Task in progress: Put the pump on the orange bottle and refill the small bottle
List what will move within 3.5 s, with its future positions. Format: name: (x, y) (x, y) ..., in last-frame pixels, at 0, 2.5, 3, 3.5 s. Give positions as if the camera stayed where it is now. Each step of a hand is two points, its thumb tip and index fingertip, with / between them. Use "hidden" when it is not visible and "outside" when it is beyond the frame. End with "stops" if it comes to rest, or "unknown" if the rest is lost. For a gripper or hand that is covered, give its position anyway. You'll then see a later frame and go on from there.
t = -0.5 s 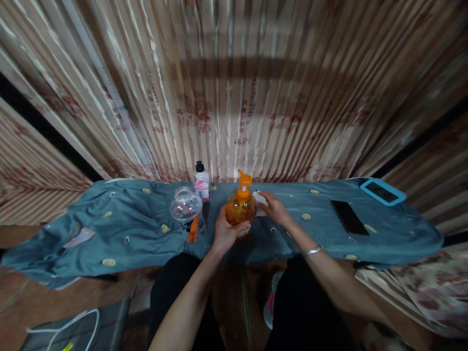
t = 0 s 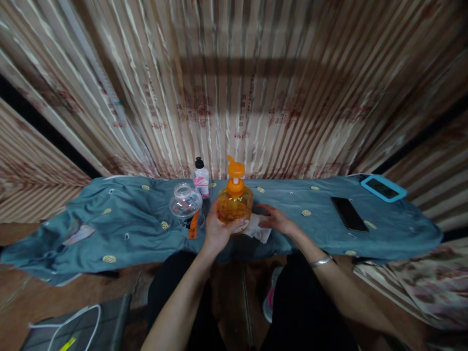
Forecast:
orange pump bottle: (235, 202) hidden (277, 180) (277, 180)
white tissue: (257, 228) (250, 221) (236, 223) (230, 224)
left hand: (245, 218)/(229, 202) (237, 221)/(239, 209) (234, 230)/(232, 214) (229, 245)/(229, 221)

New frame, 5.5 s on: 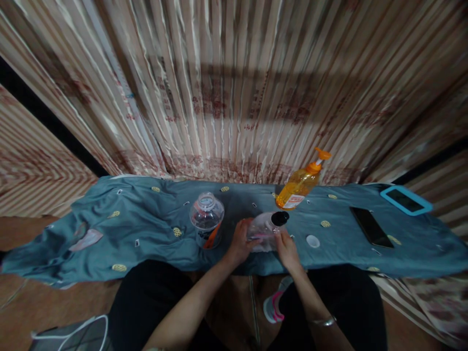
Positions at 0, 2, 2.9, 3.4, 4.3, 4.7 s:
small bottle with pink label: (263, 229) (253, 219) stops
black bottle cap: (280, 218) (256, 198) (264, 205) stops
left hand: (264, 239)/(256, 222) (256, 231)/(247, 218) (257, 236)/(248, 221) stops
right hand: (272, 229)/(270, 225) (249, 245)/(252, 238) (254, 213)/(251, 203) (255, 214)/(260, 195) (254, 212)/(263, 200) (257, 213)/(261, 191)

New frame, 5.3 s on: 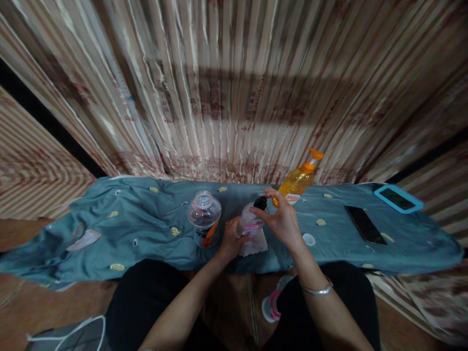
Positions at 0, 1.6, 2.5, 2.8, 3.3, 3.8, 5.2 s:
black bottle cap: (260, 203) hidden (285, 225) (286, 225) (286, 225) (286, 225) hidden
large clear plastic bottle: (205, 217) (205, 217) (205, 217) (205, 217) (202, 215) (213, 248) (317, 264)
left hand: (254, 235)/(246, 221) (253, 234)/(244, 220) (247, 242)/(236, 219) (214, 261)/(218, 265) (217, 229)/(191, 208) (234, 261)/(216, 243) (259, 238)/(242, 208)

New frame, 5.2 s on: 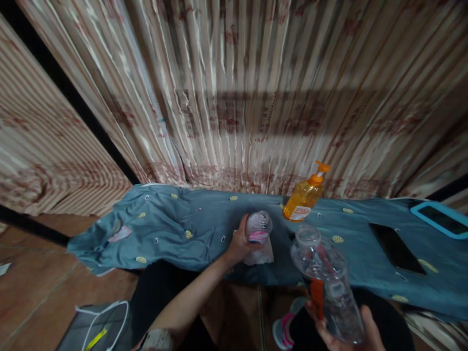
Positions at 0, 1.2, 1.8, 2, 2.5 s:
large clear plastic bottle: (328, 283) (327, 269) (346, 278) stops
left hand: (265, 248)/(251, 217) (262, 249)/(258, 228) stops
right hand: (358, 301)/(333, 294) (364, 288)/(362, 287) (385, 304)/(385, 294) (388, 305)/(386, 289) (389, 307)/(394, 281)

